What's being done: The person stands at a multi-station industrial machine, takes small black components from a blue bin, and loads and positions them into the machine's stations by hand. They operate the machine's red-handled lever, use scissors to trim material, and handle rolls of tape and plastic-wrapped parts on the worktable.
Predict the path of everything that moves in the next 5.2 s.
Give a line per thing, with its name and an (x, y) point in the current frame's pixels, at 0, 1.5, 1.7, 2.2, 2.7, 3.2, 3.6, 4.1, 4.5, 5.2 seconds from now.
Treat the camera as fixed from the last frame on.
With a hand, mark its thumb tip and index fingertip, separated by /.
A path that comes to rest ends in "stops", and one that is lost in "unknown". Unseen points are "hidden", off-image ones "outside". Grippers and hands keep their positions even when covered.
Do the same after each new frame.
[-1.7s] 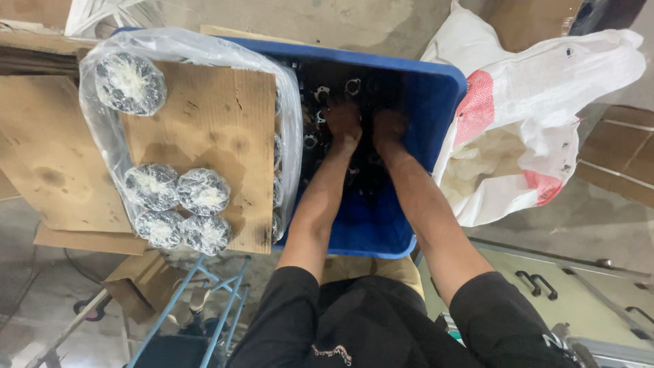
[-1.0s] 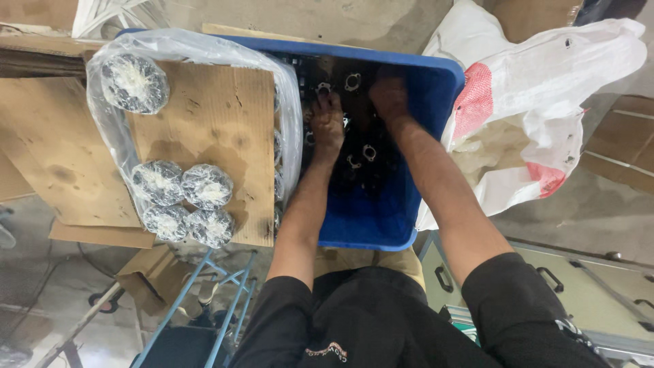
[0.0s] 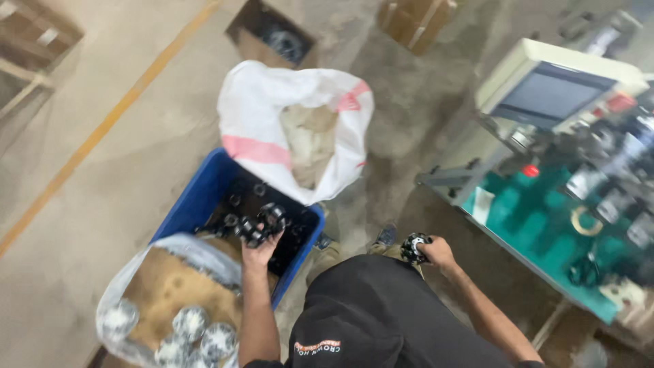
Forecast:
black stator core: (414, 247) (589, 263) (610, 284) outside outside stops
black stator core: hidden (548, 255) (548, 255) (548, 255) (580, 270) (624, 281) outside outside stops
black stator core: hidden hidden hidden hidden (579, 259) (579, 259) (579, 259) (578, 253) (615, 286) (652, 268)
black stator core: (272, 217) (534, 228) stops
left hand: (257, 222)/(263, 207) (541, 227)/(535, 217) (565, 267)/(557, 268) outside (577, 275)/(582, 265) (620, 255)/(610, 254) (649, 258)/outside (542, 257)/(559, 242) (567, 278)/(602, 269) (625, 241)/(636, 258)
right hand: (417, 244)/(420, 244) (550, 267)/(546, 268) (566, 289)/(558, 287) (632, 310)/(629, 309) (602, 309)/(593, 302) (584, 279)/(575, 275) (611, 288)/(611, 284) (574, 296)/(563, 293) (564, 274)/(555, 276) (591, 269)/(583, 262)

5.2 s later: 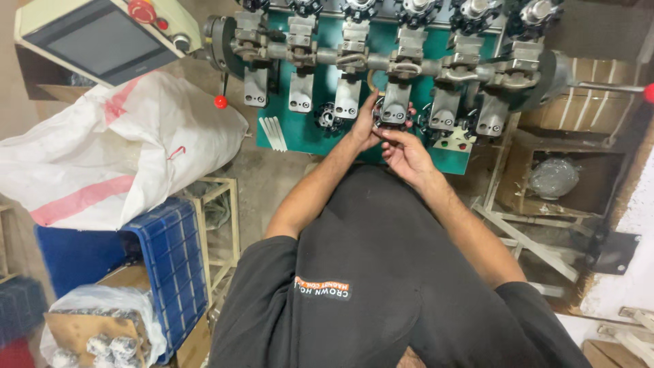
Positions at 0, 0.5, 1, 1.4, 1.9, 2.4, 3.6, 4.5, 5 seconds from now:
black stator core: (328, 119) (335, 124) (345, 113) (350, 113) stops
black stator core: hidden hidden hidden hidden (322, 110) (314, 123) (308, 103) stops
black stator core: hidden hidden hidden hidden hidden hidden (317, 127) (265, 99) (264, 96)
left hand: (387, 88)/(415, 97) (345, 135)/(339, 101) (328, 88)/(360, 90) (344, 86)/(372, 99) (354, 127)/(344, 96) (301, 103)/(327, 102) (354, 131)/(351, 92) (258, 74)/(289, 77) (263, 66)/(295, 72)
right hand: (387, 133)/(382, 129) (351, 135)/(350, 133) (349, 121)/(345, 121) (354, 136)/(348, 130) (364, 142)/(359, 143) (324, 133)/(319, 134) (365, 152)/(362, 146) (279, 114)/(280, 113) (275, 105)/(274, 106)

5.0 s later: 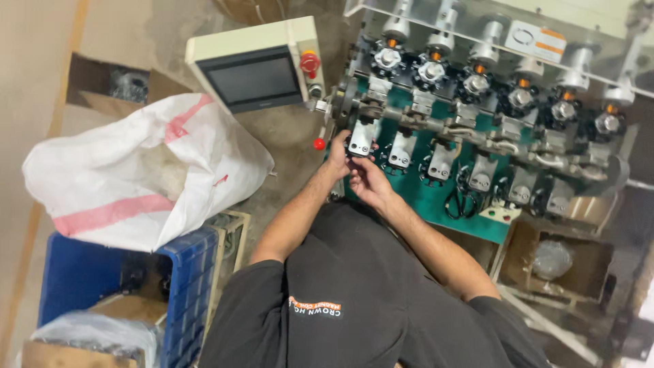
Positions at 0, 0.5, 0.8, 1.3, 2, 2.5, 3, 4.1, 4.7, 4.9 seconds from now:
black stator core: (360, 149) (360, 155) (372, 157) (360, 148) (364, 151) (364, 151) (364, 151) (364, 151) (364, 151) hidden
left hand: (353, 124)/(380, 133) (361, 146)/(368, 163) (300, 125)/(304, 137) (236, 117)/(237, 125) (262, 133)/(262, 136) (338, 207)/(333, 206) (398, 235)/(392, 234) (493, 243)/(479, 241) (434, 250)/(432, 248) (424, 243)/(415, 243)
right hand: (354, 157)/(351, 157) (371, 167)/(362, 170) (386, 175)/(380, 173) (378, 166)/(371, 163) (381, 176)/(373, 177) (424, 286)/(419, 279) (498, 274)/(490, 267) (614, 177)/(602, 177) (572, 113)/(573, 117) (602, 79)/(608, 79)

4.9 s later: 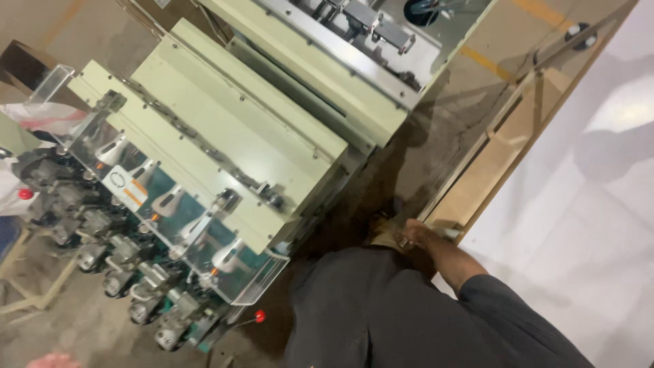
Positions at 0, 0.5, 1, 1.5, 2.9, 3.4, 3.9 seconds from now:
left hand: (76, 322)/(84, 318) (186, 77)/(181, 82) outside outside unknown
right hand: (398, 233)/(405, 236) (449, 155)/(445, 162) (490, 124)/(483, 130) (497, 86)/(491, 93) outside outside outside

